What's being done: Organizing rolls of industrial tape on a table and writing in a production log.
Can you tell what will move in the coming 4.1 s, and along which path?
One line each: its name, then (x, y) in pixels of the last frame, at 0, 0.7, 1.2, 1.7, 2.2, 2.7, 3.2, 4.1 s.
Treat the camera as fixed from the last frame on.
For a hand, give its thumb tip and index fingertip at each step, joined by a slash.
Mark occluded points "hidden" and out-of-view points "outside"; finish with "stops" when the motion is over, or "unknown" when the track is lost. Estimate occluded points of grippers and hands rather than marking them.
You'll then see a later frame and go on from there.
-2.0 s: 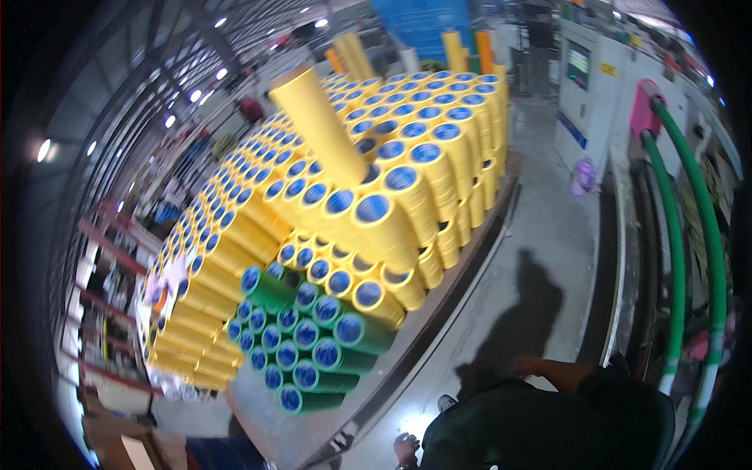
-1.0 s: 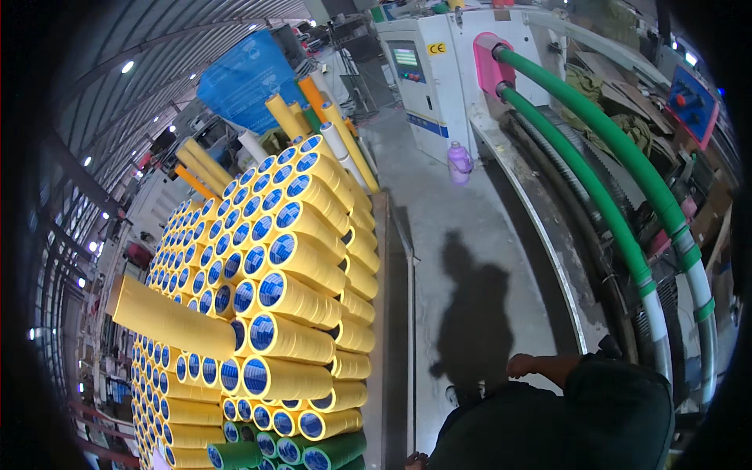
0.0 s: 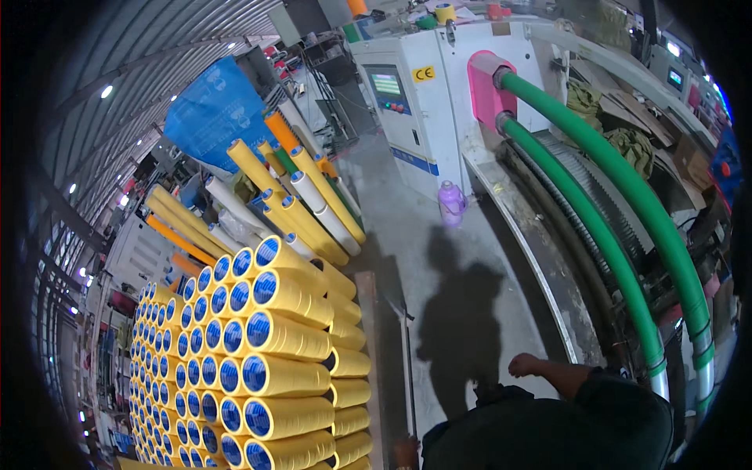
left hand: (417, 438)/(413, 437) (423, 393)/(418, 394) (477, 438)/(476, 441) outside outside outside unknown
right hand: (510, 373)/(510, 374) (510, 299)/(513, 297) (468, 315)/(465, 317) (462, 380)/(463, 378) outside outside outside outside

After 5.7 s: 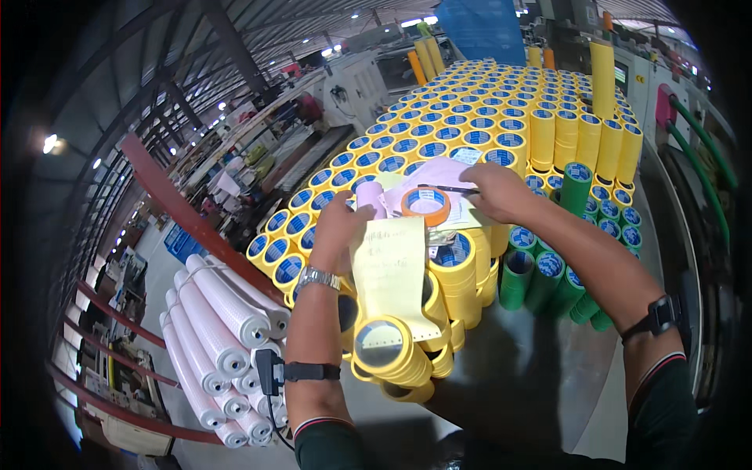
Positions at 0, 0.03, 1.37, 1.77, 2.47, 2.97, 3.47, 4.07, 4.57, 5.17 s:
orange tape roll: (425, 206) (425, 206) (421, 208) (420, 206) (452, 145) (625, 306) (558, 414) (532, 361) (493, 316) (493, 316)
black pen: (450, 189) (450, 189) (420, 222) (419, 215) (460, 163) (628, 339) (553, 427) (557, 413) (559, 403) (570, 437)
clipped stack of pink forms: (437, 179) (435, 177) (439, 182) (435, 175) (472, 94) (644, 244) (535, 400) (509, 398) (533, 391) (528, 354)
form pad with folded-back pink pages: (370, 200) (369, 198) (368, 203) (366, 197) (398, 134) (601, 292) (595, 388) hidden hidden (506, 342)
left hand: (367, 212)/(347, 195) (367, 209)/(346, 194) (380, 210)/(346, 183) (373, 192)/(368, 183) (404, 119)/(414, 111) (619, 292)/(614, 248) (538, 399)/(543, 398) (479, 414)/(474, 401) (503, 411)/(504, 400) (498, 365)/(498, 361)
right hand: (477, 199)/(470, 180) (469, 197)/(462, 179) (440, 231)/(437, 216) (436, 229)/(433, 207) (468, 183)/(467, 142) (619, 340)/(632, 301) (552, 439)/(562, 413) (535, 373)/(535, 366) (558, 414)/(562, 405) (569, 446)/(572, 440)

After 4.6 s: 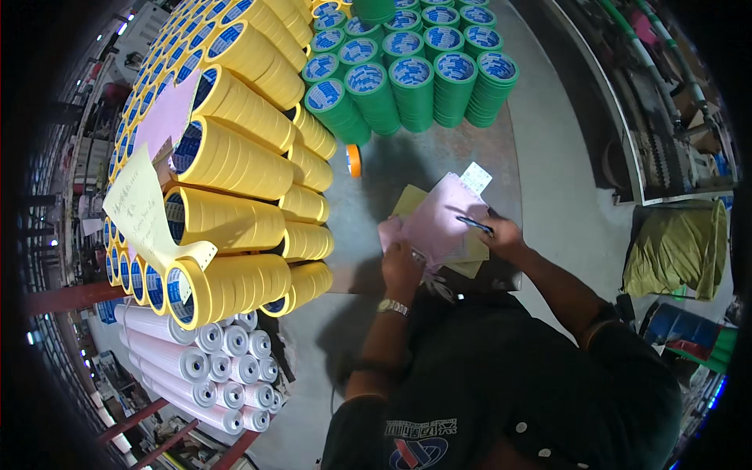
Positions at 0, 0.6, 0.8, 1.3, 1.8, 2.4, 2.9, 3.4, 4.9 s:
black pen: (475, 224) (511, 257) (503, 256) (491, 258) (496, 257) (463, 224) (467, 263) (470, 260) (471, 232)
clipped stack of pink forms: (442, 219) (411, 182) (392, 185) (389, 159) stops
form pad with folded-back pink pages: hidden (362, 186) (362, 186) (384, 203) (391, 198) (390, 200) (391, 201) (384, 202) (385, 205)
form pad with folded-back pink pages and yellow sheets: hidden (430, 240) (430, 240) (430, 240) (430, 240) (451, 224) (447, 231) (445, 237) (446, 243)
left hand: (415, 256)/(408, 244) (377, 212)/(373, 208) (365, 221)/(362, 218) (353, 201)/(338, 192) (377, 213)/(372, 211) (371, 217)/(357, 208) (371, 221)/(364, 208) (363, 229)/(354, 219) (437, 273)/(444, 262)
right hand: (481, 237)/(480, 225) (515, 269)/(515, 260) (507, 268)/(507, 259) (497, 270)/(497, 260) (501, 271)/(501, 263) (474, 232)/(473, 219) (481, 262)/(481, 253) (484, 258)/(483, 253) (466, 232)/(457, 228)

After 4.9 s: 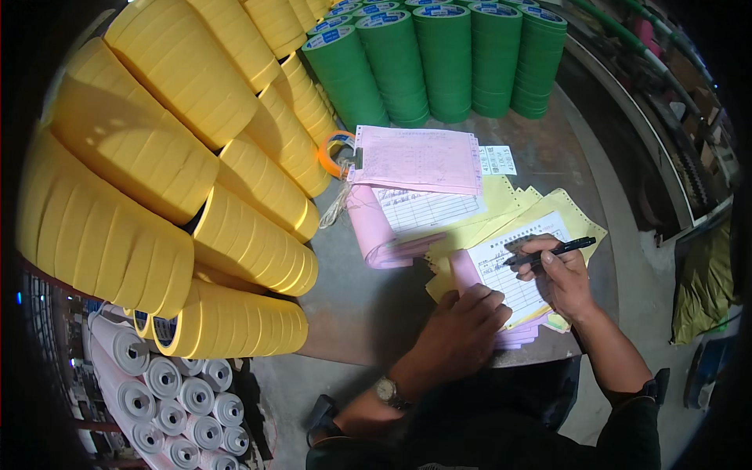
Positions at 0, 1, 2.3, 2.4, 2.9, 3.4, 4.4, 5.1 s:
black pen: (550, 251) (597, 232) (535, 317) (536, 315) (537, 301) stops
right hand: (543, 251)/(525, 249) (577, 239)/(567, 248) (507, 307)/(510, 298) (508, 306)/(510, 296) (506, 298)/(510, 286) stops

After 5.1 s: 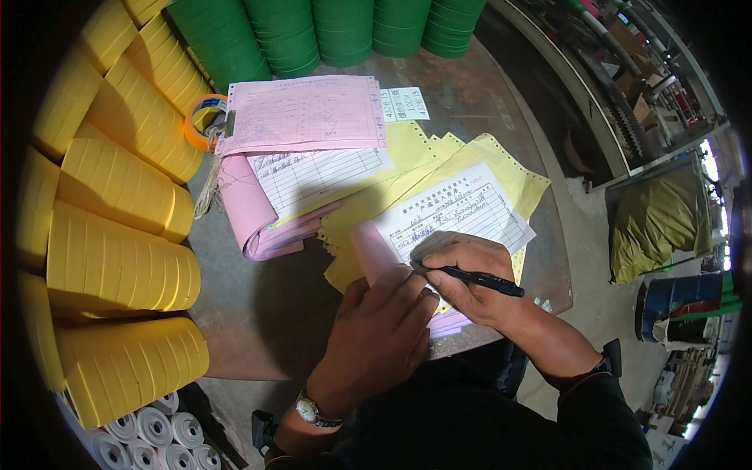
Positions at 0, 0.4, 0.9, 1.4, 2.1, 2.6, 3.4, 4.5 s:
black pen: (472, 277) (473, 270) (474, 273) (475, 269) (476, 276) (534, 232) (483, 246) (481, 258)
right hand: (431, 274)/(432, 262) (433, 267)/(436, 256) (434, 269)/(436, 259) (437, 264)/(438, 256) (444, 269)/(442, 254) (513, 232)/(496, 224) (447, 251)/(446, 239) (443, 261)/(445, 252)

